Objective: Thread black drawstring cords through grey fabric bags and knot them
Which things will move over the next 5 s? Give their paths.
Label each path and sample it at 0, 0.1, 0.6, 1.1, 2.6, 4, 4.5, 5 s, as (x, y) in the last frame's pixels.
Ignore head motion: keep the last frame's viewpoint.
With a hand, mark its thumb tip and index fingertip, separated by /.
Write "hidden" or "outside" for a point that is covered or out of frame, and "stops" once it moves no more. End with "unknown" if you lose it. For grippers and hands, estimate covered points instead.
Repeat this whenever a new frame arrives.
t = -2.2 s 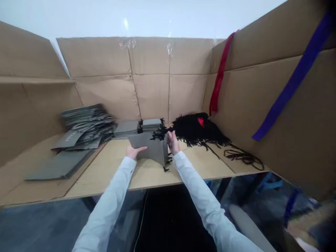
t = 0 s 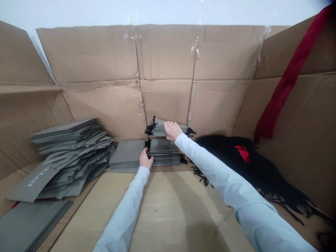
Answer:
bundle of grey bags with black drawstrings: (167, 130) (167, 134) (166, 144) (158, 147) (162, 146) stops
left hand: (152, 156)/(149, 148) (151, 156)/(152, 152) (152, 158)/(154, 157) (151, 159)/(153, 158) (161, 159)/(159, 150) (176, 165)/(167, 149) stops
right hand: (169, 133)/(166, 126) (167, 138)/(162, 131) (164, 154)/(160, 146) (161, 151)/(156, 142) (161, 161)/(159, 150) unknown

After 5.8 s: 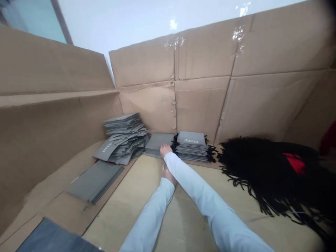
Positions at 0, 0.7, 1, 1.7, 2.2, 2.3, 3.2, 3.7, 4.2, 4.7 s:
thin stack of flat grey bags: (96, 181) (96, 181) (98, 178) (103, 172) (152, 162) (152, 162) (151, 166) (151, 168) (151, 171) hidden
left hand: (174, 168)/(176, 165) (123, 177)/(117, 169) (115, 180)/(111, 180) (115, 184)/(115, 181) (157, 190)/(159, 181) (157, 189)/(159, 181) (153, 192)/(156, 187) (155, 193)/(154, 186) (152, 192)/(152, 187) unknown
right hand: (161, 151)/(161, 146) (161, 151)/(162, 150) (159, 155)/(157, 145) (209, 177)/(202, 160) (242, 220)/(230, 191) (241, 220)/(228, 193) (236, 219)/(227, 213) (196, 197)/(190, 181) (191, 189)/(191, 174) (291, 213)/(297, 202)

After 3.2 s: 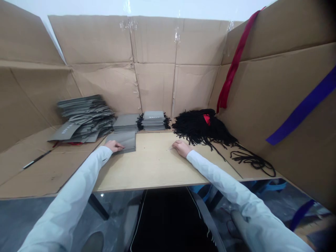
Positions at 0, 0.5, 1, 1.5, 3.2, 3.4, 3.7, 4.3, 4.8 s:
small bunch of black cords: hidden hidden hidden hidden (164, 133) (161, 134) (157, 133) (130, 137) (151, 129)
right hand: (175, 148)/(171, 148) (153, 144)/(150, 137) (149, 140)/(149, 130) (199, 139)/(202, 134) (159, 137)/(162, 140) (157, 144)/(158, 143) (162, 141)/(163, 140) (189, 136)/(190, 139) (148, 130)/(146, 134)

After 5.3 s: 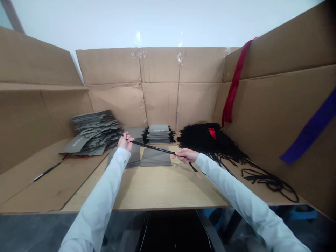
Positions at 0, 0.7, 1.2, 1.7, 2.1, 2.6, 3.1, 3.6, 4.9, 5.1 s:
small bunch of black cords: (155, 148) (159, 153) (154, 151) (155, 157) (158, 160) (158, 162) (157, 162) (156, 160) (189, 163) (189, 164)
left hand: (125, 133)/(127, 133) (121, 135)/(125, 134) (112, 141)/(117, 137) (115, 148)/(118, 145) (115, 149)/(118, 148) (115, 150)/(118, 149) (115, 151)/(117, 150) (116, 148)/(118, 147) unknown
right hand: (175, 153)/(174, 158) (191, 158)/(190, 161) (198, 157)/(197, 158) (195, 158)/(197, 162) (195, 160)/(197, 162) (195, 159)/(198, 164) (196, 159)/(196, 160) (197, 159)/(199, 163) (164, 154)/(163, 155) (164, 160)/(164, 160)

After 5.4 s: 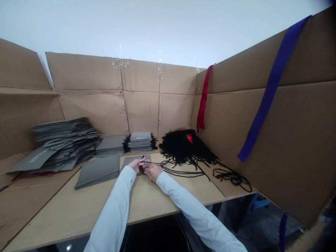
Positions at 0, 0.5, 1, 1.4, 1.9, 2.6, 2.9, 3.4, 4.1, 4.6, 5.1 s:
small bunch of black cords: (169, 171) (144, 171) (143, 173) (145, 175) (148, 175) (144, 169) (144, 170) (145, 173) (147, 173) (148, 175) (142, 182)
left hand: (146, 158)/(149, 160) (111, 153)/(113, 151) (103, 159)/(106, 156) (109, 156)/(111, 154) (115, 152)/(117, 152) (105, 156)/(108, 155) (104, 158)/(108, 156) (106, 157)/(109, 152) (119, 154)/(116, 149) (130, 154)/(131, 150) (144, 165)/(147, 159)
right hand: (145, 172)/(144, 170) (169, 161)/(170, 163) (182, 157)/(183, 158) (196, 159)/(195, 151) (123, 172)/(124, 172) (166, 167)/(168, 170) (172, 162)/(172, 163) (175, 166)/(175, 165) (179, 166)/(178, 164) (155, 160)/(152, 157) (141, 161)/(140, 161)

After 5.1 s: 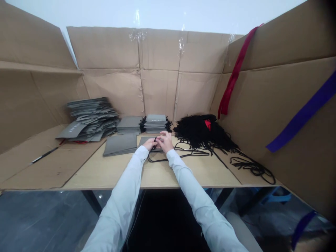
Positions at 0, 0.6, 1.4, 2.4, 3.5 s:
small bunch of black cords: (158, 158) (158, 159) (159, 160) (153, 143) (153, 147)
left hand: (160, 143)/(162, 139) (162, 144)/(163, 140) (163, 144)/(164, 143) (125, 132)/(127, 134) (114, 136)/(117, 137)
right hand: (157, 139)/(156, 139) (160, 139)/(158, 139) (159, 140)/(158, 138) (161, 145)/(159, 147) (191, 149)/(193, 150)

